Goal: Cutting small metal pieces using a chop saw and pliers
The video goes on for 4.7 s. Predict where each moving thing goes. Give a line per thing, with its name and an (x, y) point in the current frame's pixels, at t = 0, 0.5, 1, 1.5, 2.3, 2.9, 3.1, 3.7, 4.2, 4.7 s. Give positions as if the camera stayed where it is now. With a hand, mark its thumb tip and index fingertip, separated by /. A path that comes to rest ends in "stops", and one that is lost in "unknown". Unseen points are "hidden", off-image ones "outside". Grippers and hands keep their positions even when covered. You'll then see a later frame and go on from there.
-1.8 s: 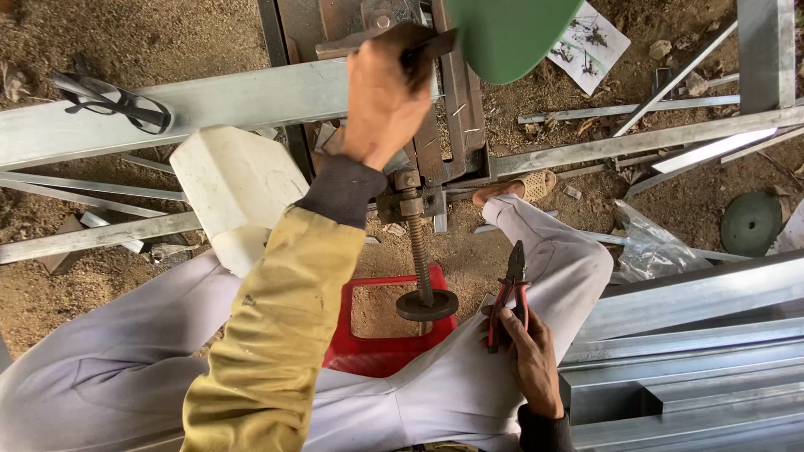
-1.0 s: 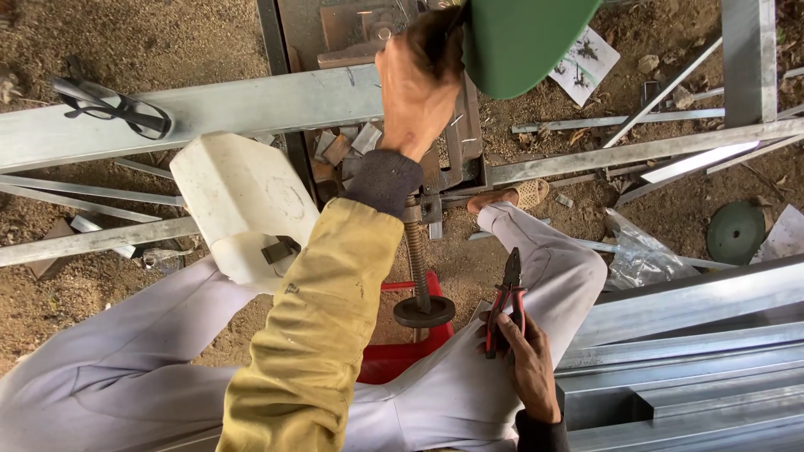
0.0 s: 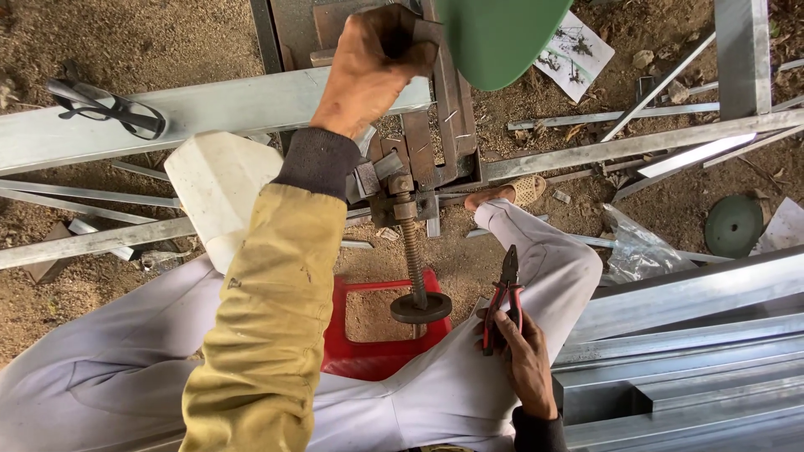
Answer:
small flat metal piece: (427, 33) (450, 36) (455, 19) (449, 44) (454, 46) (451, 93) (399, 139) hidden hidden hidden
small flat metal piece: (389, 164) (389, 164) (389, 164) (389, 164) (389, 164) (389, 164) (389, 164) (389, 164) (393, 163) (379, 130)
left hand: (429, 52)/(431, 57) (435, 32)/(419, 49) (452, 17)/(457, 10) (433, 65)/(436, 44) (449, 44)/(451, 49) (442, 100)/(444, 97) (396, 153)/(399, 135) (337, 203)/(354, 212) (381, 178)/(382, 155) (377, 136)/(371, 127)
right hand: (496, 314)/(489, 296) (497, 313)/(481, 310) (498, 313)/(485, 314) (498, 315)/(484, 309) (497, 312)/(483, 312) (502, 314)/(483, 311) (499, 315)/(487, 304) (499, 315)/(485, 311) (497, 316)/(486, 303) (498, 315)/(483, 310)

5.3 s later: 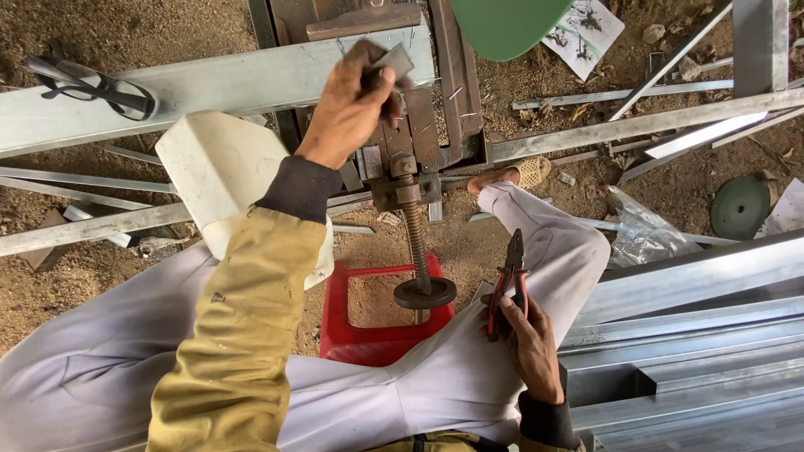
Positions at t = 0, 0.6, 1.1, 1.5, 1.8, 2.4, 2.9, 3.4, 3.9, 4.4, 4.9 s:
small flat metal piece: (393, 64) (415, 29) outside (442, 32) (455, 40) (451, 99) (412, 18) outside (442, 1) (438, 6) (416, 115)
left hand: (395, 73)/(398, 67) outside/(460, 3) (417, 6)/outside (430, 28)/(427, 22) (444, 39)/(441, 33) (444, 109)/(439, 83) (412, 47)/(402, 10) outside outside (429, 18)/(440, 27) (411, 121)/(419, 113)

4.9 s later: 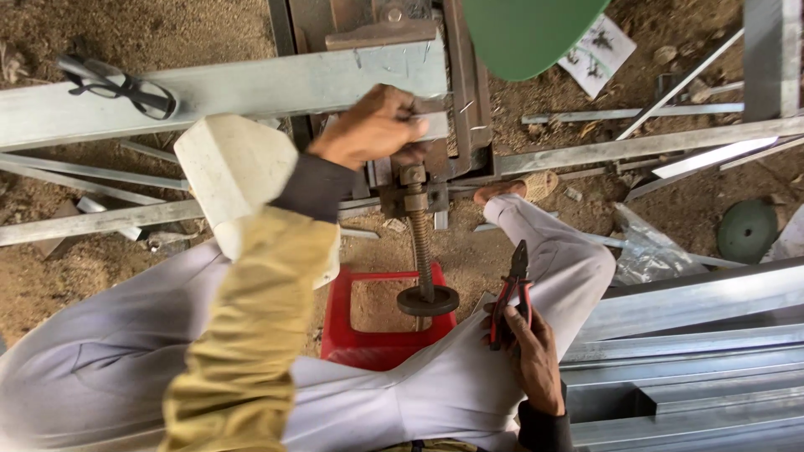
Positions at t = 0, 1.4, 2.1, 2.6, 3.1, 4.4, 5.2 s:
red-handled pliers: (515, 288) (480, 250) (483, 230) (475, 232) (472, 233) stops
small flat metal piece: hidden (389, 135) (475, 27) (475, 15) (474, 4) (457, 77) (451, 68)
left hand: (423, 131)/(431, 123) (381, 139)/(400, 132) (469, 28)/(462, 21) (470, 16)/(455, 26) (469, 10)/(461, 3) (441, 81)/(443, 71) (446, 79)/(444, 69)
right hand: (508, 309)/(492, 300) (471, 262)/(461, 290) (473, 244)/(463, 248) (467, 245)/(462, 268) (462, 246)/(461, 273) (462, 248)/(461, 270) (457, 252)/(471, 280)

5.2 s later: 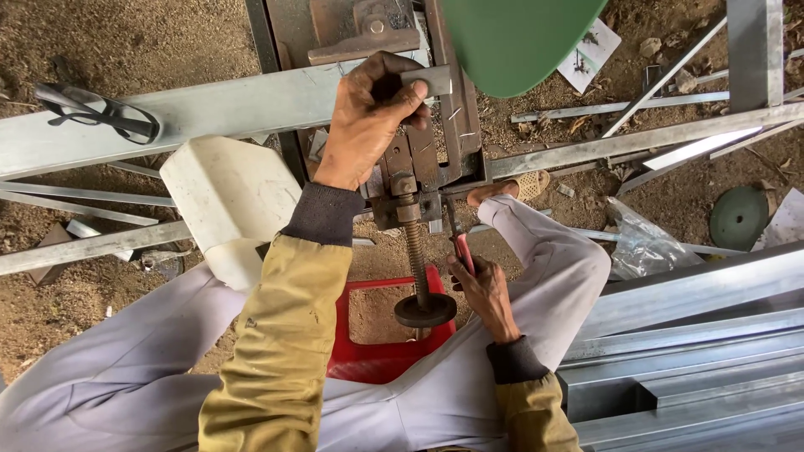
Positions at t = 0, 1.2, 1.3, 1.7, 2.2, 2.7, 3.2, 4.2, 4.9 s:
red-handled pliers: (459, 241) (453, 243) (454, 242) (454, 241) (457, 245) (454, 242) (456, 245) (491, 238) (482, 235)
small flat metal piece: (430, 82) (437, 39) (452, 37) (432, 58) (459, 79) (458, 80) (375, 141) hidden hidden
left hand: (426, 93)/(422, 83) (427, 46)/(458, 24) (448, 52)/(470, 29) (419, 74)/(416, 58) (448, 89)/(451, 79) (453, 85)/(442, 85) (391, 158)/(391, 147) (367, 144)/(362, 134) (374, 113)/(366, 117)
right hand: (449, 259)/(465, 286) (446, 265)/(465, 287) (446, 264)/(465, 285) (447, 265)/(463, 286) (448, 264)/(470, 286) (445, 262)/(459, 283) (449, 266)/(460, 284) (483, 257)/(477, 256) (471, 255)/(463, 250)

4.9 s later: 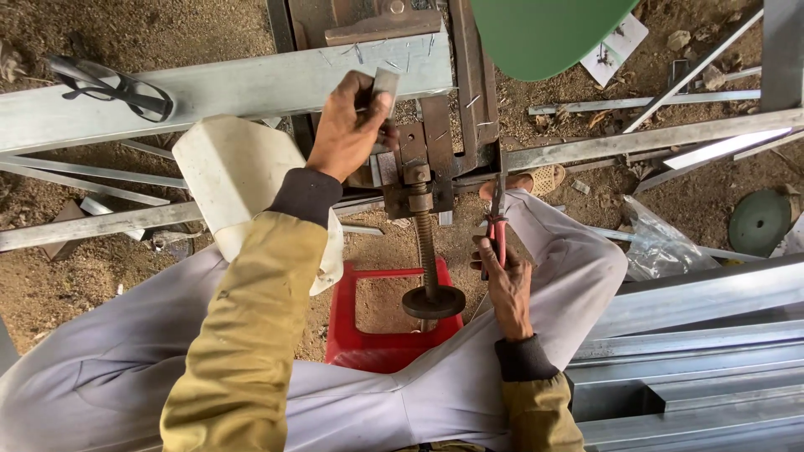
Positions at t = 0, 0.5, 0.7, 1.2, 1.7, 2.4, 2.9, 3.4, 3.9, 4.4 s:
small flat metal piece: (384, 85) (480, 8) (483, 8) (438, 9) (454, 41) (480, 11) (476, 32) (455, 39) (278, 243) hidden
left hand: (392, 94)/(384, 99) (476, 15)/outside (476, 16)/(491, 26) (454, 25)/(448, 11) (442, 37)/(448, 48) (473, 2)/(473, 16) (462, 37)/(484, 21) (443, 42)/(456, 54) (266, 232)/(273, 254) (399, 146)/(390, 131)
right hand: (485, 246)/(475, 241) (478, 249)/(469, 252) (477, 247)/(479, 269) (479, 248)/(471, 254) (476, 250)/(468, 247) (474, 248)/(473, 268) (471, 249)/(469, 263) (475, 251)/(476, 268) (471, 247)/(466, 249) (473, 248)/(472, 253)

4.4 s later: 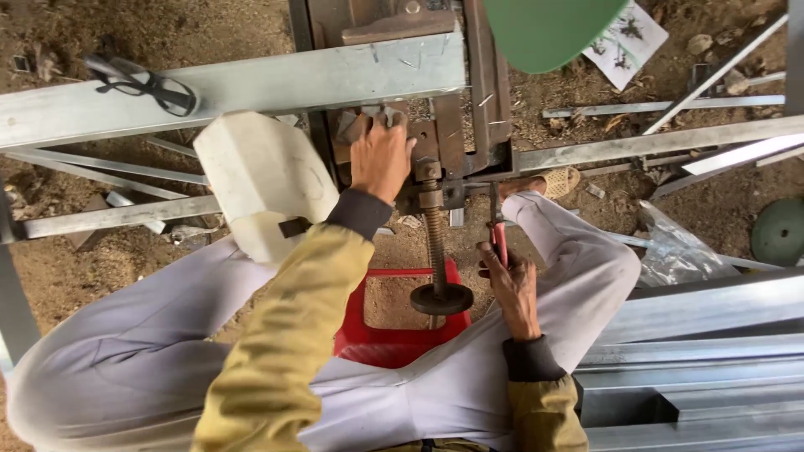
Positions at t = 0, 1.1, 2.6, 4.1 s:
small flat metal piece: hidden hidden outside (443, 51)
left hand: (411, 142)/(402, 127) (392, 122)/(397, 109) (495, 7)/outside (442, 60)/(435, 46)
right hand: (481, 244)/(481, 250) (483, 248)/(483, 262) (481, 249)/(482, 265) (480, 252)/(491, 274)

